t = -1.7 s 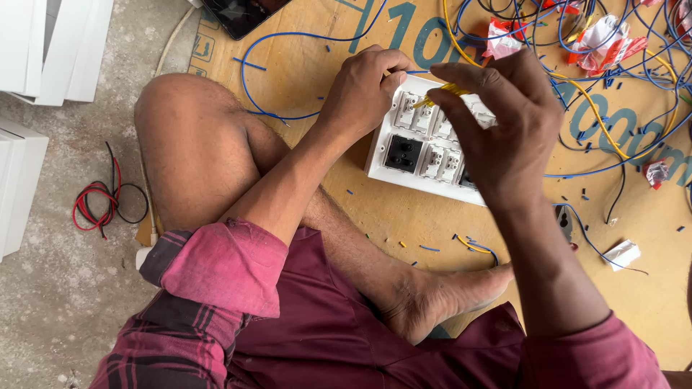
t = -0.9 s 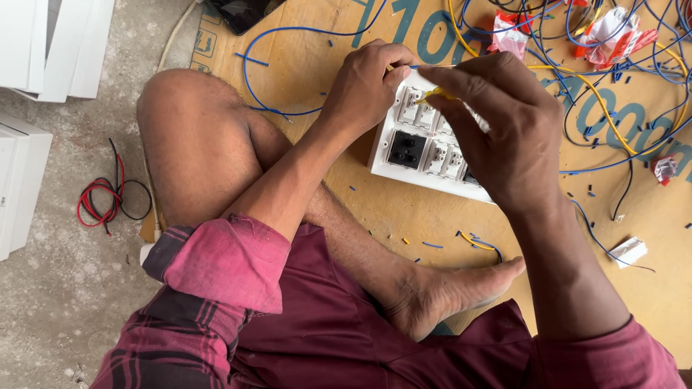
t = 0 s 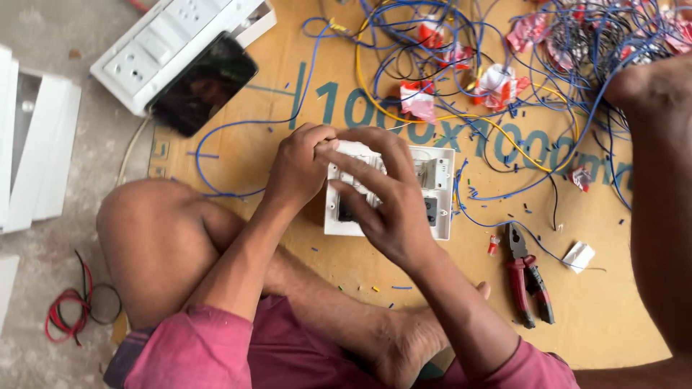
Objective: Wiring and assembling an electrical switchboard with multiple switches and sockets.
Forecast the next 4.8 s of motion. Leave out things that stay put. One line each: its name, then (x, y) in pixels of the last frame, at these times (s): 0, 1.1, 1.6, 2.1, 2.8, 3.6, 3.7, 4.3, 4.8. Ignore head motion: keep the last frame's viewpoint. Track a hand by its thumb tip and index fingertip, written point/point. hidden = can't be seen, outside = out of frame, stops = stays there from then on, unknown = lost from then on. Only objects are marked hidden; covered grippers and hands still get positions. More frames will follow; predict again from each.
yellow tester screwdriver: hidden (382, 166) (385, 158) (383, 162) (369, 165) (375, 154) (376, 152) (381, 144) (474, 121)
long blue wire with stripped end: (222, 126) (268, 119) (278, 119) (278, 119) (268, 118) (243, 114) (237, 111) (223, 94) (200, 121)
left hand: (333, 141)/(336, 136) (346, 136)/(349, 131) (346, 143)/(350, 129) (351, 155)/(351, 128) (344, 136)/(344, 128) (336, 134)/(339, 123) (330, 131)/(337, 119) (319, 98)/(335, 86) (283, 154)/(285, 147)
right hand: (335, 185)/(325, 149) (358, 196)/(363, 162) (374, 193)/(371, 143) (362, 197)/(363, 155) (348, 199)/(347, 168) (371, 181)/(358, 148) (371, 174)/(360, 137) (395, 150)/(388, 130) (510, 111)/(521, 100)

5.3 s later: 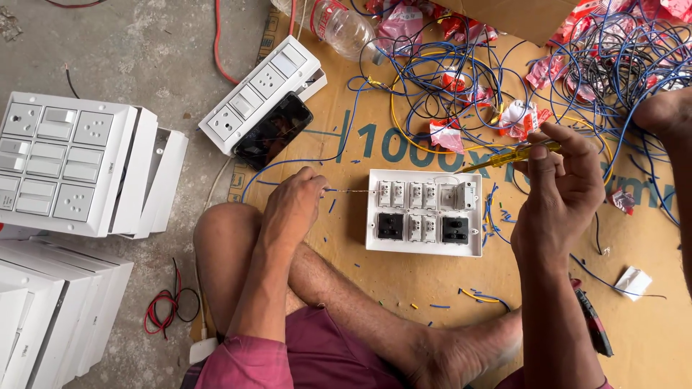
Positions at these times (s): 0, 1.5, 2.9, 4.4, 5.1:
yellow tester screwdriver: (508, 158) (494, 161) (452, 186) (458, 185) hidden
left hand: (318, 187)/(324, 182) (315, 190)/(318, 183) (328, 187)/(334, 182) (336, 189)/(344, 183) (345, 191)/(352, 188)
right hand: (540, 145)/(548, 128) (522, 149)/(526, 134) (442, 180)/(437, 167) (442, 179)/(440, 169) (410, 203)/(410, 192)

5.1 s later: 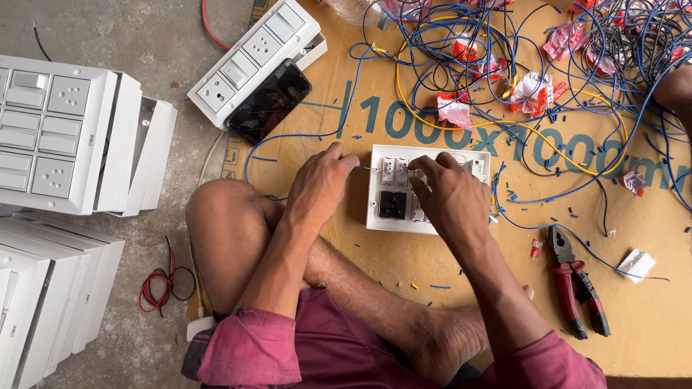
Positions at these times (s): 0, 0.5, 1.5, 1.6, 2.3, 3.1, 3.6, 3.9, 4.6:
yellow tester screwdriver: hidden hidden (437, 180) (472, 162) hidden hidden (493, 158) (489, 165) (491, 143)
long blue wire with stripped end: (272, 137) (272, 136) (275, 135) (275, 134) (282, 133) stops
left hand: (344, 168)/(351, 164) (342, 169)/(353, 159) (347, 170)/(359, 161) (349, 169)/(361, 159) (362, 169)/(372, 161) (365, 168)/(374, 163) (362, 170)/(379, 163) (367, 171)/(384, 165) (378, 172)/(384, 163)
right hand: (412, 182)/(413, 170) (415, 174)/(419, 172) (419, 176)/(423, 159) (448, 163)/(448, 147) (432, 179)/(433, 168) (434, 173)/(436, 172) (472, 160)/(474, 135) (482, 166)/(476, 147) (482, 147)/(497, 112)

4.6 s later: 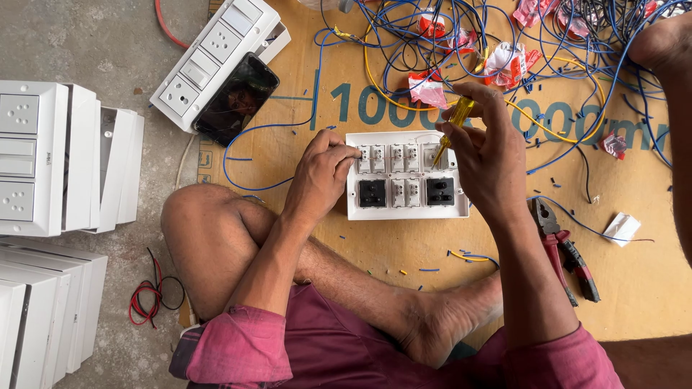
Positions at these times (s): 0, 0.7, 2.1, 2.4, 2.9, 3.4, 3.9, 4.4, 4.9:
yellow tester screwdriver: (456, 121) (443, 128) (436, 143) (432, 143) (430, 146) (422, 136) (414, 142) (422, 138) (427, 146)
right hand: (448, 126)/(459, 88) (437, 132)/(452, 101) (422, 142)/(430, 118) (421, 142)/(428, 108) (422, 149)/(421, 120) (427, 143)/(425, 88) (407, 148)/(411, 123) (418, 146)/(406, 102) (413, 149)/(418, 114)

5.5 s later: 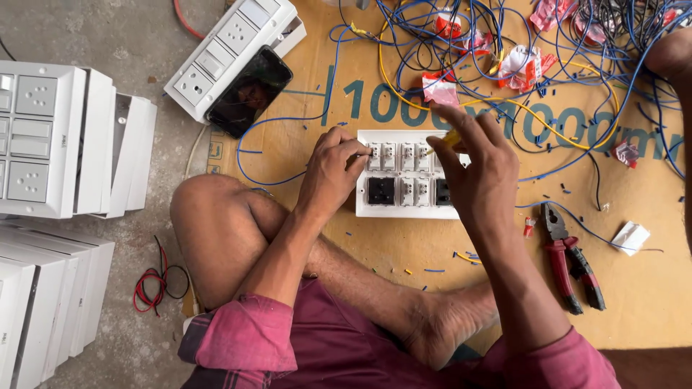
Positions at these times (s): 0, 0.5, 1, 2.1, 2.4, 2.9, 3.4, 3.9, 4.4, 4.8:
yellow tester screwdriver: (448, 140) (445, 139) (444, 134) (438, 141) (431, 144) (422, 144) (429, 143) (419, 141) (429, 145) (424, 143)
right hand: (434, 139)/(441, 101) (431, 139)/(439, 113) (430, 143)/(448, 111) (425, 148)/(444, 107) (427, 151)/(437, 110) (431, 153)/(409, 109) (416, 149)/(419, 102) (417, 150)/(415, 102) (418, 148)/(422, 117) (414, 148)/(415, 103)

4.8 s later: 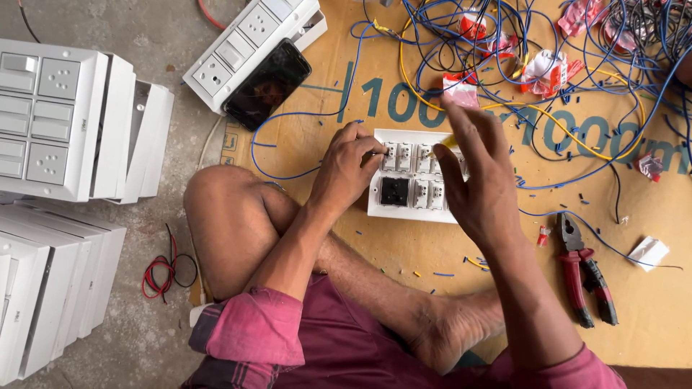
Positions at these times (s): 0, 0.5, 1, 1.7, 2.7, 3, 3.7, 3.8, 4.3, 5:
yellow tester screwdriver: (447, 144) (448, 143) (440, 142) (444, 144) (439, 141) (432, 139) (412, 140) (418, 142) (404, 140) (409, 139)
right hand: (435, 149)/(441, 103) (436, 149)/(445, 105) (431, 151)/(433, 108) (439, 151)/(429, 111) (419, 144)/(445, 110) (418, 146)/(434, 106) (404, 148)/(397, 96) (406, 147)/(403, 115) (399, 151)/(385, 102) (407, 152)/(407, 92)

